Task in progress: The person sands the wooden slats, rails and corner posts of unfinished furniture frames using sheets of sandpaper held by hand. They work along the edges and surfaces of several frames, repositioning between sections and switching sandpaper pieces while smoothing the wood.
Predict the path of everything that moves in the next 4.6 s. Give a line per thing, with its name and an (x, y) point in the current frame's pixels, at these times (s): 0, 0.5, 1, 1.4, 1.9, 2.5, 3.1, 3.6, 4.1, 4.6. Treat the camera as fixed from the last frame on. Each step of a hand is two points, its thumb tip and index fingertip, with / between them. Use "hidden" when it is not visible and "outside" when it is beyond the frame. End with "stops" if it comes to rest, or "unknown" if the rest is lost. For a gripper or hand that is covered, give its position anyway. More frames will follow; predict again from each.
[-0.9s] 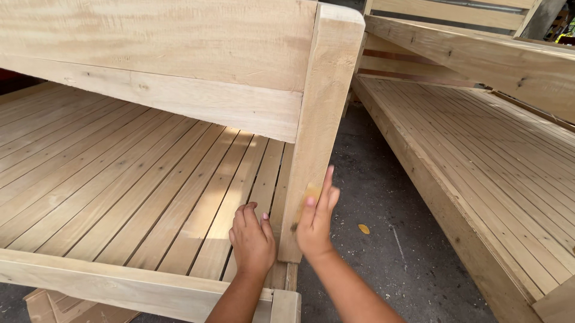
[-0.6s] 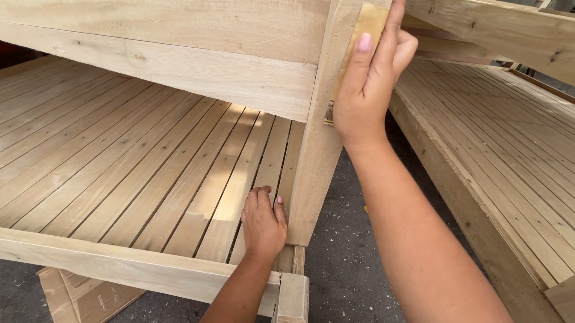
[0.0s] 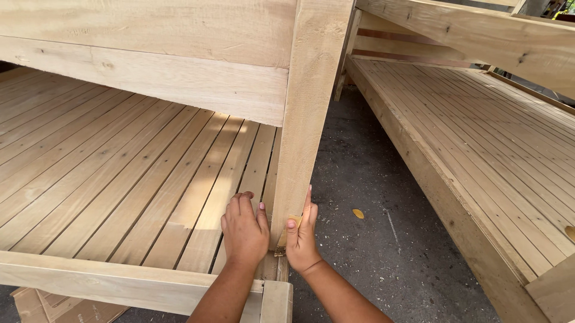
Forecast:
small yellow and dark gray sandpaper piece: (294, 223) (311, 108) (302, 155) (292, 220) (293, 218) (301, 157) (323, 99) (342, 1) outside (338, 41)
left hand: (260, 206)/(251, 195) (261, 207)/(252, 197) (254, 207)/(245, 196) (257, 206)/(247, 195) (258, 206)/(248, 195) (259, 207)/(249, 196) (271, 205)/(257, 174) (283, 144)/(266, 109) stops
right hand: (291, 222)/(311, 194) (322, 108)/(355, 82) (311, 155)/(335, 127) (295, 215)/(316, 183) (294, 207)/(315, 176) (309, 153)/(329, 120) (326, 107)/(320, 80) (343, 16)/outside (350, 0)/outside (337, 55)/(328, 25)

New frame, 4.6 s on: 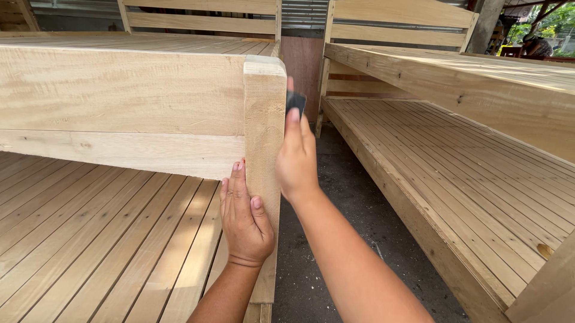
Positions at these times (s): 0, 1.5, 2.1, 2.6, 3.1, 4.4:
small yellow and dark gray sandpaper piece: (295, 104) (283, 264) (283, 256) (281, 264) (277, 272) (277, 200)
left hand: (256, 196)/(240, 164) (253, 194)/(238, 163) (254, 194)/(241, 163) (251, 194)/(237, 163) (246, 196)/(231, 166) (242, 198)/(225, 167)
right hand: (294, 116)/(286, 90) (279, 261)/(265, 259) (281, 254)/(265, 253) (278, 261)/(264, 252) (277, 270)/(268, 255) (278, 212)/(272, 190)

